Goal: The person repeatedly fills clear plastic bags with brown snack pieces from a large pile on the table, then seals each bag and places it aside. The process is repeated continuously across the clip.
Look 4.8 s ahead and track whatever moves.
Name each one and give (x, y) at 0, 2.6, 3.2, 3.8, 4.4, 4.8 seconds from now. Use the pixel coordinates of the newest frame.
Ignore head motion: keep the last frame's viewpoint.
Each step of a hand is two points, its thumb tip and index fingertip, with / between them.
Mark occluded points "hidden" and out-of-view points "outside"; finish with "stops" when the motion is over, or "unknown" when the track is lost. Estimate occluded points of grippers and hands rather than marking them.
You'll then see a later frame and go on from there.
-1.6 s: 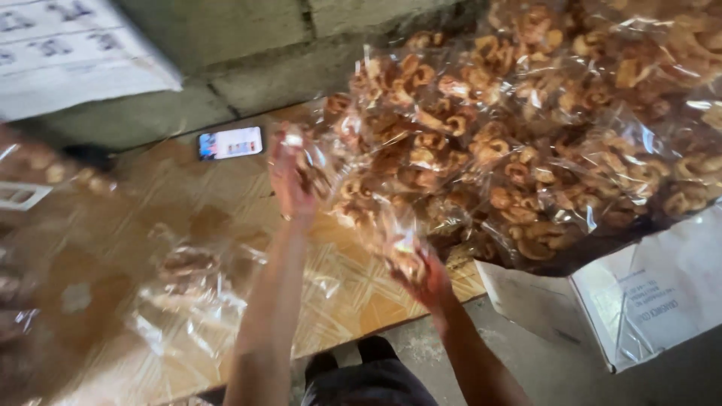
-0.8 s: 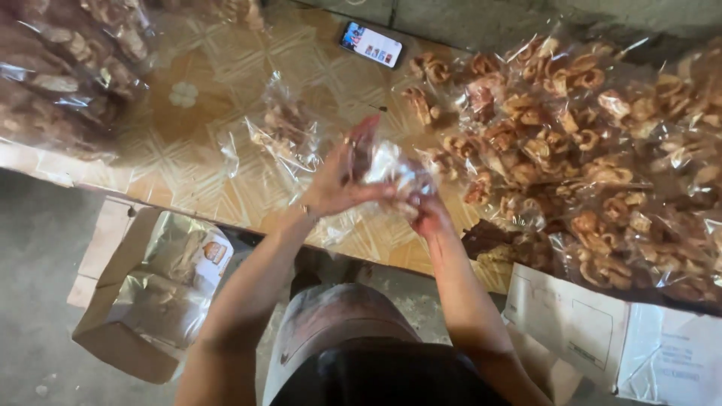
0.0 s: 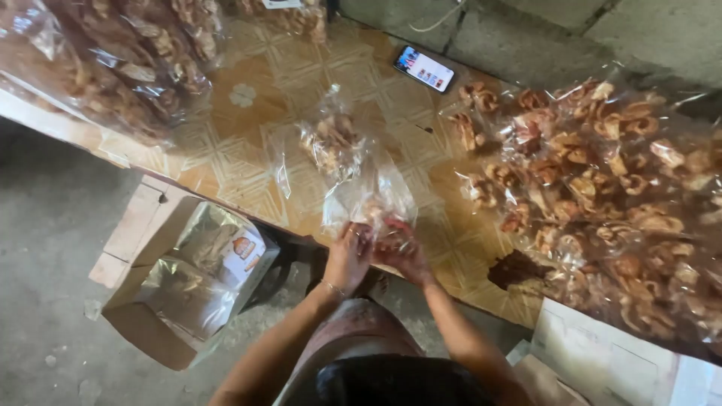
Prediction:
large clear plastic bag: (347, 169) (330, 147) (341, 158) (336, 155) (336, 147) (332, 143)
bunch of small snack packets: (381, 223) (311, 138) hidden hidden hidden hidden
left hand: (368, 243)/(368, 234) (321, 233)/(319, 239) (339, 147)/(353, 127) (337, 149)/(349, 123) (342, 145)/(352, 119) (342, 144)/(353, 119)
right hand: (404, 219)/(384, 225) (290, 165)/(310, 131) (287, 178)/(304, 160) (360, 153)/(364, 149) (362, 137)/(366, 132) (345, 158)/(343, 152)

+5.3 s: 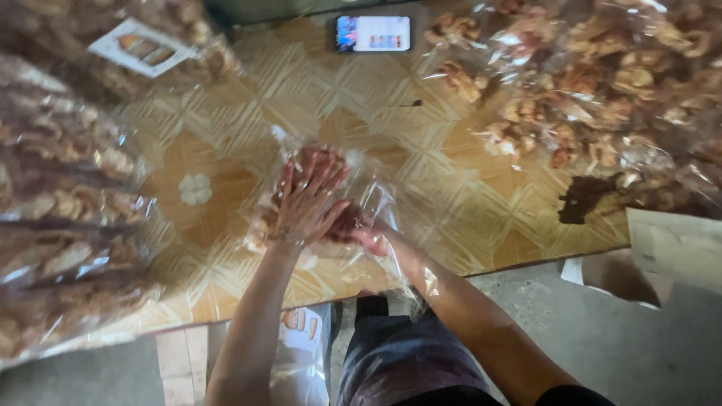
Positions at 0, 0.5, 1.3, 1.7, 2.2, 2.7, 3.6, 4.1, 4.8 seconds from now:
large clear plastic bag: (333, 209) (327, 221) (314, 215) (314, 215) (314, 215) (314, 215) (314, 215) (315, 217) (334, 230)
bunch of small snack packets: (510, 138) (510, 138) (554, 169) (544, 182) (540, 180) (525, 182) (490, 210) (488, 292) (379, 233)
left hand: (349, 201)/(348, 168) (329, 206)/(345, 180) (514, 123)/(525, 91) (532, 176)/(515, 155) (534, 184)/(520, 157) (496, 136)/(473, 151) (459, 180)/(463, 184) (415, 277)/(426, 244) (452, 295)/(451, 289)
right hand: (316, 268)/(305, 257) (441, 264)/(430, 248) (549, 198)/(552, 169) (560, 195)/(561, 170) (543, 196)/(532, 166) (576, 196)/(571, 171) (529, 227)/(489, 187) (520, 297)/(487, 261) (386, 235)/(389, 210)

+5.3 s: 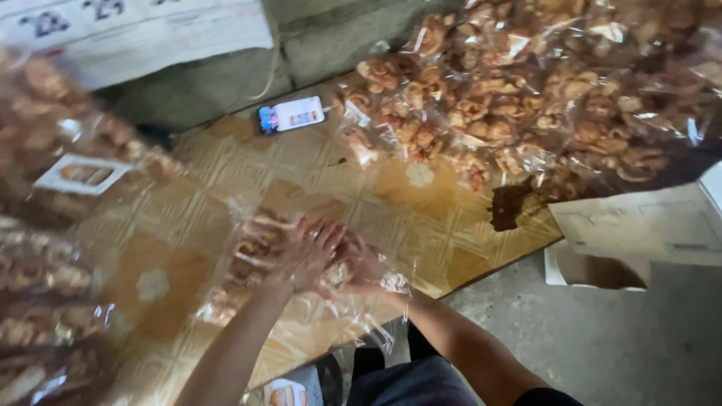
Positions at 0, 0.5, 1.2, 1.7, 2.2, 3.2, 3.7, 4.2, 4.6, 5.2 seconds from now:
large clear plastic bag: (296, 271) (288, 270) (287, 263) (287, 263) (287, 263) (287, 263) (287, 263) (291, 279) (291, 285) (298, 277)
bunch of small snack packets: (338, 268) (355, 259) hidden hidden hidden hidden hidden hidden hidden hidden
bunch of small snack packets: hidden hidden (421, 91) (429, 157) (457, 197) (452, 197) (479, 257) (374, 284) (346, 297) (324, 299)
left hand: (330, 300)/(342, 228) (342, 283)/(342, 229) (364, 129)/(337, 141) (380, 139)/(364, 136) (475, 184)/(434, 187) (416, 166)/(413, 166) (405, 301)/(390, 278) (376, 329)/(372, 329) (388, 345)/(382, 334) (409, 340)/(410, 325)
right hand: (326, 294)/(327, 259) (341, 274)/(337, 233) (411, 106)/(429, 80) (449, 153)/(451, 146) (456, 192)/(465, 158) (469, 195)/(467, 195) (492, 262)/(481, 246) (386, 307)/(371, 269) (370, 301)/(360, 284) (336, 334)/(316, 289)

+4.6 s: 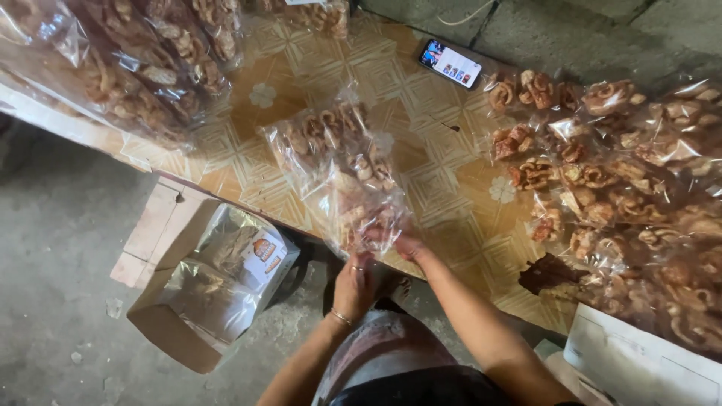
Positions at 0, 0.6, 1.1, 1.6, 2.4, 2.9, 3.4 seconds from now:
large clear plastic bag: (341, 175) (355, 171) (357, 171) (354, 177) (351, 170) (341, 161) (323, 157)
bunch of small snack packets: (367, 220) (356, 200) (360, 190) hidden hidden hidden hidden
left hand: (370, 267)/(374, 256) (391, 273)/(401, 263) (396, 206)/(406, 185) (376, 183)/(386, 156) (389, 161)/(397, 139) (388, 162)/(403, 140) (474, 167)/(479, 144)
right hand: (380, 237)/(382, 222) (342, 230)/(358, 188) (362, 215)/(378, 183) (376, 190)/(383, 182) (392, 188)/(408, 164) (381, 212)/(380, 201) (511, 223)/(540, 197)

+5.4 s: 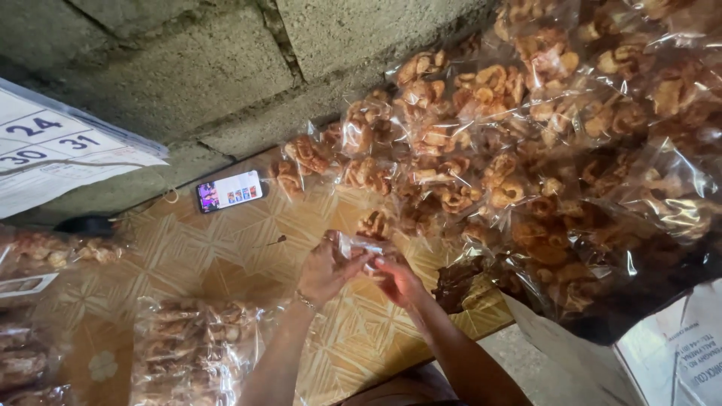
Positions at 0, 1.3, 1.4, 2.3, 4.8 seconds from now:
large clear plastic bag: (209, 352) (209, 352) (209, 352) (221, 344) (204, 393)
bunch of small snack packets: (363, 250) (346, 264) (345, 277) (344, 390) (319, 376)
left hand: (371, 261)/(343, 246) (311, 236)/(309, 222) (308, 246)/(312, 236) (285, 369)/(293, 341) (323, 364)/(324, 351)
right hand: (371, 257)/(369, 242) (371, 264)/(373, 259) (363, 281)/(365, 275) (349, 388)/(343, 368) (315, 365)/(322, 338)

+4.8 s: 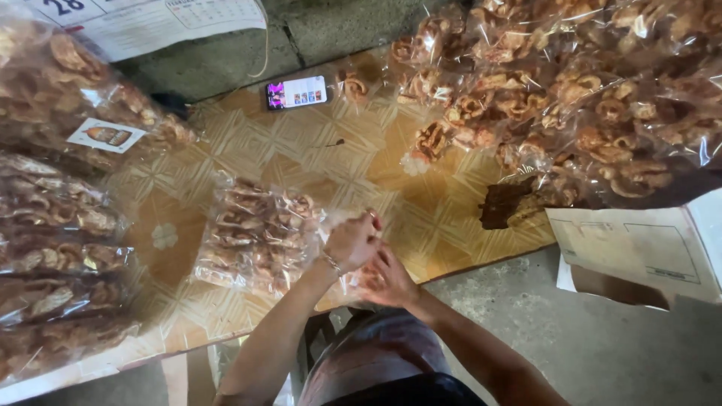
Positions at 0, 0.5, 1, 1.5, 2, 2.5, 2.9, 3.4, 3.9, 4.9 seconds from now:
large clear plastic bag: (276, 239) (290, 232) (283, 242) (277, 239) stops
bunch of small snack packets: (363, 271) (355, 235) (354, 246) (361, 231) hidden hidden hidden hidden hidden hidden
bunch of small snack packets: (353, 88) (353, 88) (353, 88) (353, 88) (364, 74) (350, 119) (395, 149) (423, 157) (446, 156) (446, 208)
left hand: (378, 243)/(379, 234) (347, 250)/(343, 189) (343, 273)/(357, 207) (356, 254)/(356, 217) (383, 111)/(374, 82) (364, 121)/(348, 108) (381, 146)/(382, 139) (422, 153)/(409, 130) (381, 88)/(383, 93) (394, 264)/(369, 246)
right hand: (363, 257)/(368, 241) (381, 218)/(359, 209) (345, 244)/(347, 224) (372, 246)/(360, 227) (419, 107)/(423, 81) (428, 111)/(435, 85) (432, 120)/(416, 110) (428, 158)/(427, 152) (454, 139)/(445, 145) (473, 207)/(461, 209)

